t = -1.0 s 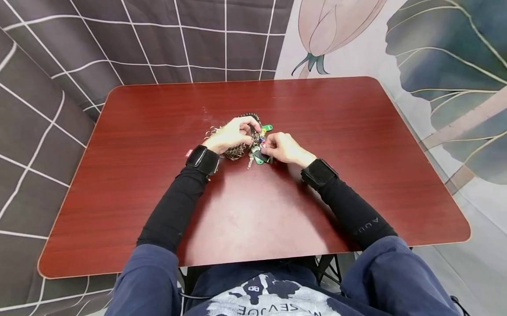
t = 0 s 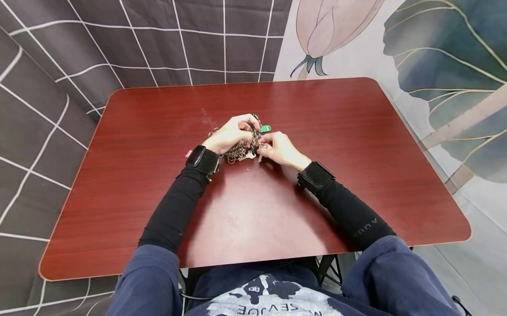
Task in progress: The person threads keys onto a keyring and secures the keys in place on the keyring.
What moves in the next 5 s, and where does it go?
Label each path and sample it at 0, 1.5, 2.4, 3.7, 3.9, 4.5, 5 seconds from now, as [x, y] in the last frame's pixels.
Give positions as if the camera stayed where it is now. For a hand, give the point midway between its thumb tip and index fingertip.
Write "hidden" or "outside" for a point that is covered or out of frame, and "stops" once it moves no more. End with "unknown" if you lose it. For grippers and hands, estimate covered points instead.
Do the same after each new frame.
right hand: [262, 149] [261, 145] [260, 147] [263, 142] stops

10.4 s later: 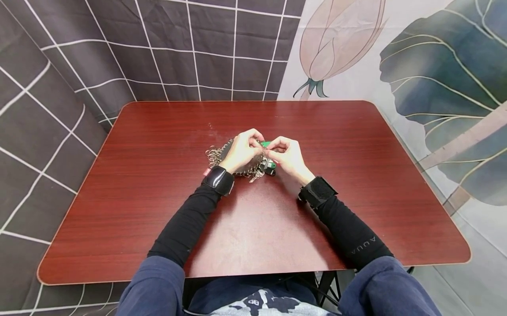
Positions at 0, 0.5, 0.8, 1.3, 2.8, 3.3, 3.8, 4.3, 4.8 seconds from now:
large metal keyring disc with small rings and tagged keys: [240, 155] [239, 155] [239, 156] [239, 156] [251, 144] [253, 130] [245, 126] [247, 121] [245, 119]
key with red tag: [273, 160] [275, 158] [281, 154] [281, 152] [274, 164] [260, 175] [250, 167] [262, 169] [272, 170]
left hand: [265, 145] [265, 146] [266, 146] [266, 147] [251, 129] [262, 107] [257, 102] [258, 96] [256, 94]
right hand: [270, 150] [273, 148] [281, 143] [282, 142] [283, 158] [266, 159] [271, 159] [257, 163] [264, 165]

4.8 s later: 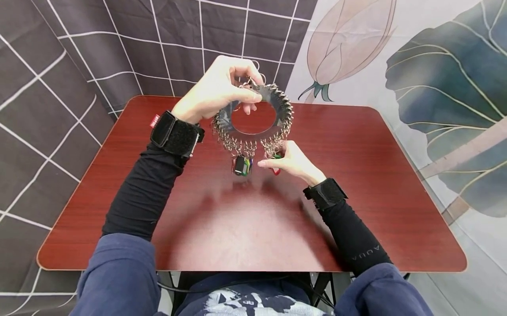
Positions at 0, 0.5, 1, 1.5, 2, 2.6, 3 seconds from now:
large metal keyring disc with small rings and tagged keys: [253, 117] [257, 118] [258, 118] stops
left hand: [265, 92] [269, 93] [270, 93] stops
right hand: [268, 164] [257, 154] [253, 161] [255, 162] [259, 167] [255, 155] [270, 144]

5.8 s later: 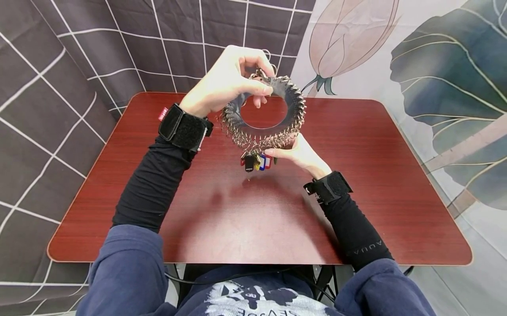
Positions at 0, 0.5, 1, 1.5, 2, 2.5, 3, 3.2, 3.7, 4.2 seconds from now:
large metal keyring disc with small rings and tagged keys: [264, 111] [262, 111] [262, 111] [264, 111] [262, 111] [264, 111] [261, 110] [261, 111] [261, 118] [270, 132]
key with red tag: [268, 162] [266, 162] [269, 165] [270, 166] [275, 164] [271, 169] [276, 158] [274, 160] [267, 166] [284, 173]
left hand: [276, 84] [274, 83] [275, 83] [277, 83] [275, 82] [277, 83] [274, 82] [274, 82] [277, 92] [278, 106]
right hand: [269, 141] [271, 154] [268, 158] [263, 153] [267, 161] [258, 158] [265, 157] [265, 159] [275, 162] [299, 157]

